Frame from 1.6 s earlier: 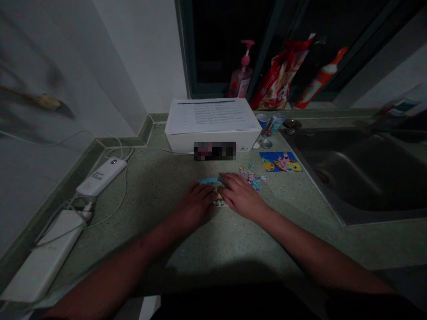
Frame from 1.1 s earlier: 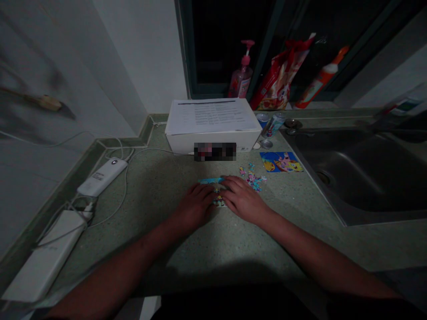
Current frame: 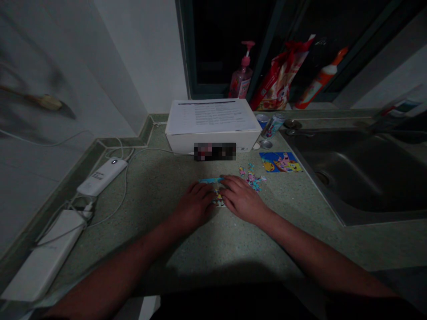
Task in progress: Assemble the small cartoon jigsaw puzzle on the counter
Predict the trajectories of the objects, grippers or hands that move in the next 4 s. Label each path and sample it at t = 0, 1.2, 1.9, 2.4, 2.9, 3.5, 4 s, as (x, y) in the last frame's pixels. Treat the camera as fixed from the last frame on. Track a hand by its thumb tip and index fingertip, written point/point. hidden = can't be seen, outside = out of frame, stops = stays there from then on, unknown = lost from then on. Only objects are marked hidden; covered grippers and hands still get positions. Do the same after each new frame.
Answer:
left hand: (213, 203)/(218, 196) (197, 186)/(200, 184) stops
right hand: (223, 196)/(218, 194) (240, 182)/(234, 176) (257, 173)/(252, 170) (240, 173)/(236, 167) (242, 171)/(239, 165) (242, 167)/(239, 163) (246, 169)/(241, 164)

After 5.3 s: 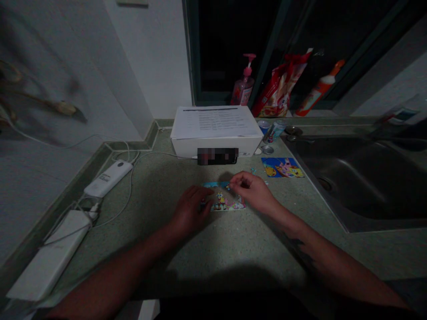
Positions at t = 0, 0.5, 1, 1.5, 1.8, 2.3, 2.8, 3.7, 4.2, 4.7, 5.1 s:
small yellow jigsaw piece: (230, 185) (218, 198) (218, 200) stops
right hand: (230, 185)/(230, 184) (220, 198)/(219, 197) (223, 201)/(218, 199) (223, 201)/(220, 199) (229, 198)/(223, 194) (228, 203)/(223, 201) (227, 204)/(221, 203) (227, 204)/(221, 204) (225, 207)/(220, 207) (225, 208)/(219, 205) (226, 206)/(219, 203)

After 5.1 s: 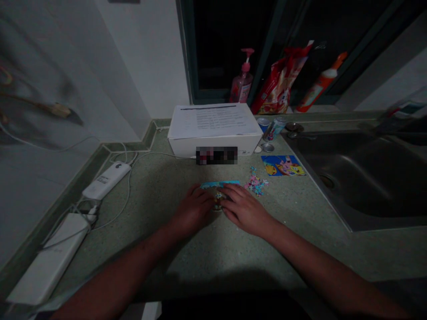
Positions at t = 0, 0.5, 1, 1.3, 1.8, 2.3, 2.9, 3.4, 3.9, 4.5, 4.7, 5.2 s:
small yellow patterned jigsaw piece: hidden hidden hidden hidden hidden hidden hidden hidden hidden (257, 178) (257, 180) (226, 197)
left hand: (212, 205)/(218, 205) (195, 187)/(199, 187) (198, 190)/(202, 190) (198, 190)/(202, 190) (198, 190)/(202, 190) (199, 190)/(202, 190) (198, 190)/(203, 190) (198, 190)/(202, 190) (199, 190)/(203, 190) (199, 190)/(203, 190) (199, 190)/(203, 190) (212, 203)/(217, 200)
right hand: (225, 207)/(218, 203) (264, 175)/(258, 172) (257, 177)/(254, 175) (248, 185)/(246, 179) (258, 181)/(253, 174) (262, 178)/(255, 177) (259, 178)/(257, 179) (262, 179)/(259, 180) (258, 179)/(258, 179) (260, 179)/(258, 180) (260, 179)/(258, 181) (231, 199)/(231, 200)

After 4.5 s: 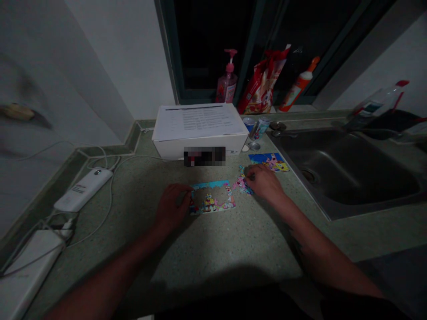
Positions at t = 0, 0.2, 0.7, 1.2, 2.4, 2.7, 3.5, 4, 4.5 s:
small yellow patterned jigsaw piece: (246, 177) (246, 179) (216, 198) (209, 209) (212, 211) (212, 211) (213, 210) (212, 209) (211, 207)
left hand: (188, 193)/(192, 193) (188, 193)/(193, 193) (201, 206)/(206, 202) (205, 211)/(207, 210) (207, 217)/(215, 212) (209, 218)/(216, 210) (207, 213)/(210, 211) (208, 214)/(211, 215) (205, 213)/(209, 209)
right hand: (248, 177)/(246, 178) (248, 178)/(247, 179) (221, 200)/(221, 200) (212, 208)/(213, 208) (210, 210)/(217, 211) (210, 212)/(216, 212) (211, 208)/(217, 211) (210, 207)/(216, 212) (212, 207)/(213, 204)

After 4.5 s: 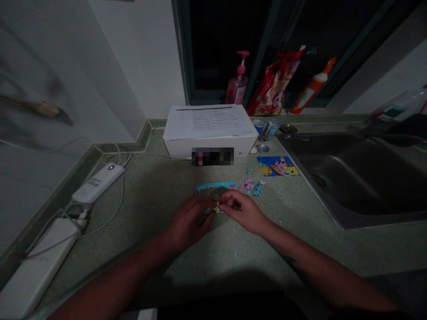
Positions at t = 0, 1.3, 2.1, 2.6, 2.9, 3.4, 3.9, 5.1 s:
left hand: (212, 212)/(217, 208) (212, 209)/(214, 206) (209, 202)/(208, 203) (211, 204)/(208, 205) (210, 204)/(209, 205) (209, 203)/(208, 204) (211, 206)/(211, 202) (207, 200)/(211, 196)

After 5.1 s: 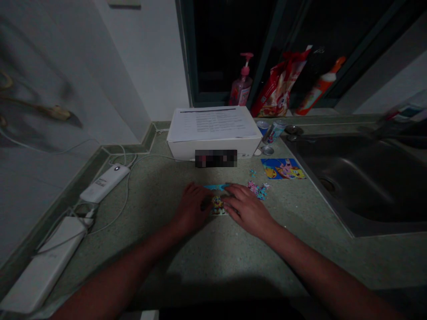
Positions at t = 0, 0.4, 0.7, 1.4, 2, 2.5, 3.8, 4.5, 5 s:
left hand: (210, 202)/(213, 198) (212, 203)/(215, 201) (212, 203)/(215, 202) (212, 205)/(219, 204) (212, 205)/(218, 204) (210, 205)/(216, 204) (203, 200)/(209, 198) stops
right hand: (225, 206)/(221, 201) (224, 209)/(219, 205) (224, 209)/(219, 205) (224, 210)/(220, 204) (223, 210)/(219, 203) (225, 206)/(222, 200) (254, 179)/(249, 176) (258, 180)/(253, 180) (265, 182)/(258, 182)

